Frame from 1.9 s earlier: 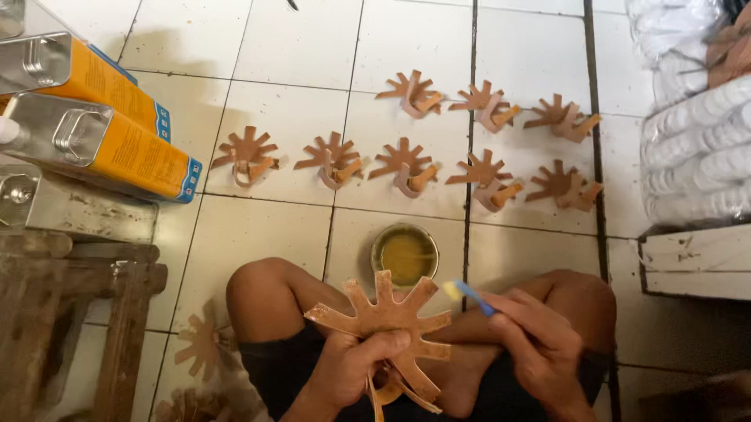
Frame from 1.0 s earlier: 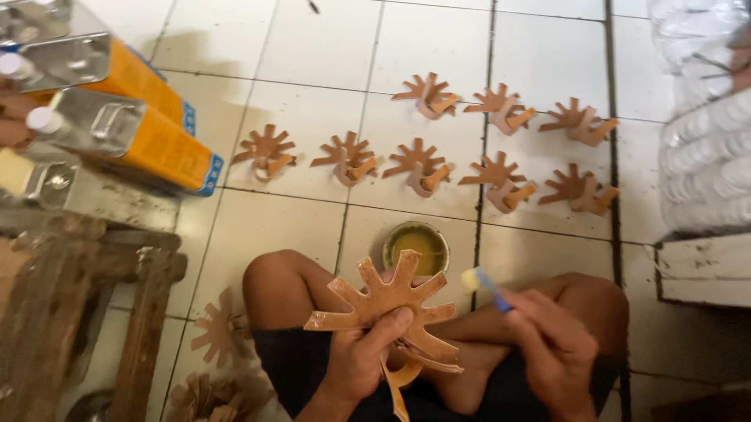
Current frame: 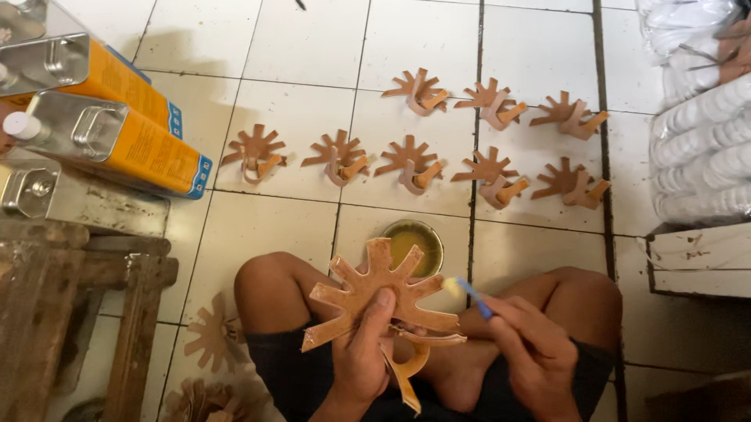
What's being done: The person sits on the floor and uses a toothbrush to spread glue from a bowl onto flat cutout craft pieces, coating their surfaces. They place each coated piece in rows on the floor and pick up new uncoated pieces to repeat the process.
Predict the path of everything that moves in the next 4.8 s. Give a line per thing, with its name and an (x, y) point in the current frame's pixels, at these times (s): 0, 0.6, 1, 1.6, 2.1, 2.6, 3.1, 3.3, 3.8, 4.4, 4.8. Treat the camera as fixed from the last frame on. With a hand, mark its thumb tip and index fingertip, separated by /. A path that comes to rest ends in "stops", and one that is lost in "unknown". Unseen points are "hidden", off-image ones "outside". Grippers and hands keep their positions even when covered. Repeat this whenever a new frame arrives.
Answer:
blue toothbrush: (479, 302) (476, 295) (482, 303) (480, 297) (473, 309) (474, 308) (527, 248) (499, 250) (500, 220) stops
tan fan-shaped cutout with straps: (380, 295) (383, 299) (370, 278) (371, 279) (351, 277) (343, 276) (340, 194) (352, 181) (343, 178) (336, 72) (346, 63)
left hand: (382, 296)/(392, 278) (385, 303)/(391, 274) (389, 285)/(404, 286) (393, 285)/(412, 291) (405, 302)/(396, 292) (405, 305)/(390, 295) (332, 211)/(341, 204) (347, 199)/(352, 193) (327, 191)/(333, 179) (311, 58)/(336, 62) (348, 62)/(349, 68)
right hand: (499, 316)/(495, 298) (500, 309)/(497, 293) (500, 318)/(495, 300) (504, 309)/(501, 292) (491, 323)/(483, 306) (487, 314)/(482, 292) (531, 263)/(526, 258) (509, 263)/(507, 252) (507, 233)/(506, 222) (502, 221)/(502, 216) (499, 216)/(500, 213)

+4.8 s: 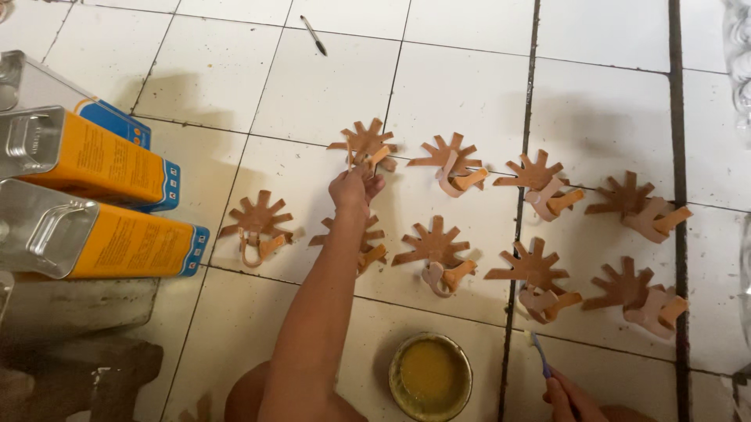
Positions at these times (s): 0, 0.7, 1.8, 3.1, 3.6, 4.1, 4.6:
blue toothbrush: (546, 366) (509, 382) outside outside outside outside outside
tan fan-shaped cutout with straps: (366, 147) (358, 165) stops
tan fan-shaped cutout with straps: (202, 415) hidden (342, 403) outside outside outside outside
left hand: (367, 154)/(369, 158) outside/(151, 420) outside outside outside outside outside
right hand: (550, 363)/(550, 353) (513, 390)/(509, 376) outside/(437, 419) outside outside outside outside

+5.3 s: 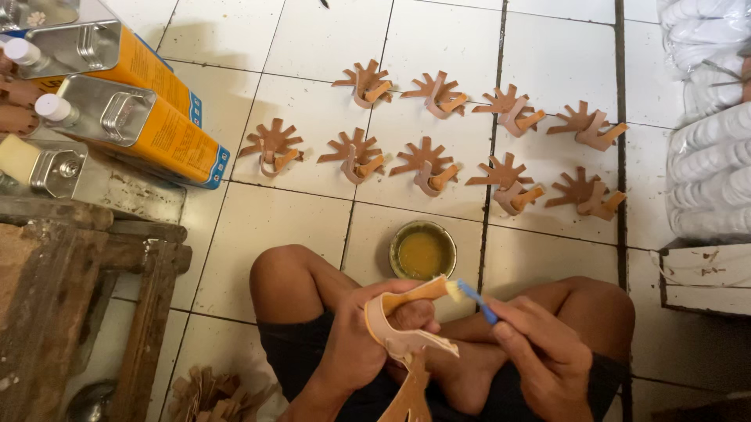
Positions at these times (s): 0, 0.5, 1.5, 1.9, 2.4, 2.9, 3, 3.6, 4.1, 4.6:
blue toothbrush: (482, 306) (496, 300) (567, 279) (459, 300) (458, 300) (444, 253) (419, 253) (556, 280) (471, 310) (517, 268)
tan fan-shaped cutout with straps: (413, 369) (412, 369) (396, 343) (392, 363) (393, 372) (395, 308) (382, 310) (413, 344) (420, 362) (418, 351)
left hand: (421, 313)/(429, 292) (423, 306)/(433, 291) (386, 289)/(390, 273) (399, 307)/(405, 288) (400, 308)/(406, 291) (380, 317)/(380, 303) (371, 317)/(370, 304) (400, 340)/(410, 309) (410, 358)/(424, 321) (408, 350)/(419, 325)
right hand: (499, 322)/(491, 299) (504, 319)/(498, 297) (572, 302)/(563, 282) (475, 317)/(468, 295) (477, 319)/(473, 295) (455, 267)/(452, 253) (433, 265)/(432, 257) (568, 296)/(565, 284) (495, 319)/(488, 297) (527, 291)/(522, 272)

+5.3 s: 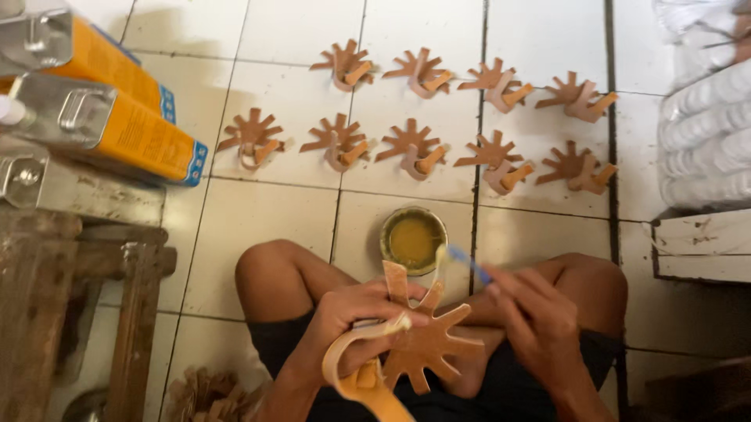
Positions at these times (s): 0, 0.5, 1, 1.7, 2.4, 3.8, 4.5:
blue toothbrush: (475, 268) (522, 277) (460, 293) (502, 288) (475, 287) (471, 294) (475, 300)
tan fan-shaped cutout with straps: (413, 338) (420, 339) (396, 338) (427, 331) (401, 341) (396, 329) (387, 310)
left hand: (396, 339)/(414, 317) (396, 335)/(404, 314) (377, 335)/(391, 319) (353, 337)/(386, 302) (404, 349)/(417, 307) (400, 334)/(419, 300) (397, 315)/(401, 270)
right hand: (502, 291)/(499, 268) (480, 300)/(480, 300) (488, 305)/(479, 280) (471, 308)/(470, 311) (494, 312)/(484, 287) (497, 312)/(486, 288) (496, 322)/(485, 300)

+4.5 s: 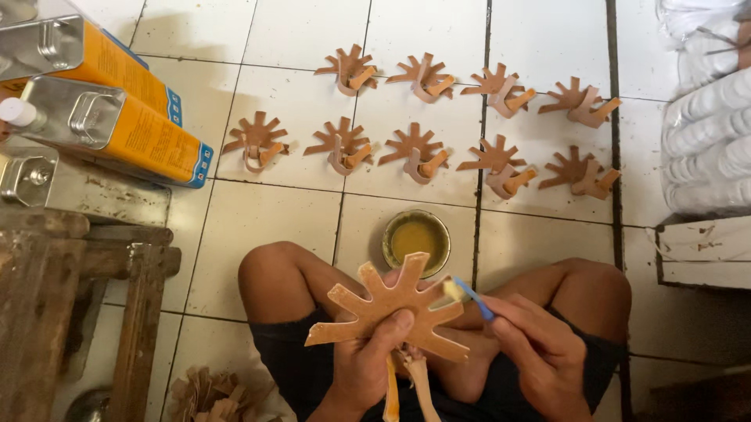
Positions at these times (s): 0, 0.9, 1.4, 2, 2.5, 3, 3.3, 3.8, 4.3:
blue toothbrush: (479, 302) (415, 242) (540, 247) (479, 275) (558, 259) (486, 300) (498, 307) (566, 268) (462, 304)
tan fan-shaped cutout with straps: (392, 312) (363, 297) (362, 281) (382, 285) (374, 276) (374, 274) (372, 271) (373, 283) (347, 274)
left hand: (401, 316)/(406, 272) (377, 312)/(386, 310) (380, 293)/(392, 298) (397, 300)/(411, 299) (392, 288)/(406, 288) (389, 278)/(415, 285) (385, 276)/(415, 287) (389, 296)/(403, 283) (395, 301)/(383, 288)
right hand: (500, 325)/(489, 303) (428, 252)/(426, 240) (550, 270)/(549, 261) (498, 297)/(493, 278) (560, 283)/(554, 264) (501, 310)/(498, 288) (508, 312)/(505, 288) (569, 289)/(562, 272) (481, 324)/(472, 305)

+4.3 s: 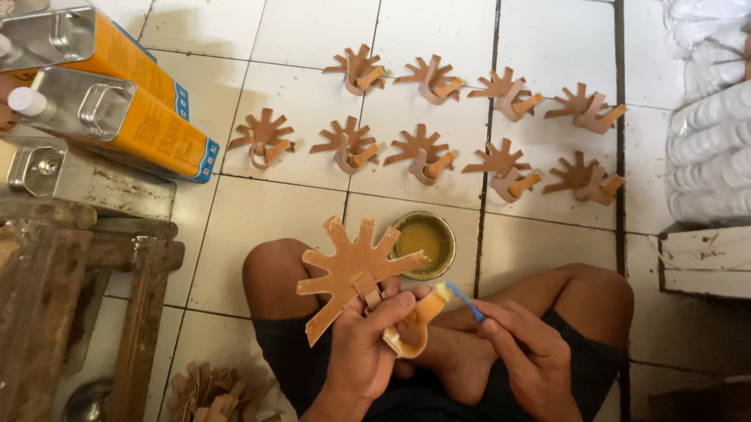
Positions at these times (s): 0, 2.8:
blue toothbrush: (469, 305) (483, 227)
tan fan-shaped cutout with straps: (358, 272) (264, 28)
left hand: (404, 300)/(393, 286) (291, 154)/(288, 143)
right hand: (488, 326)/(479, 306) (470, 220)/(473, 217)

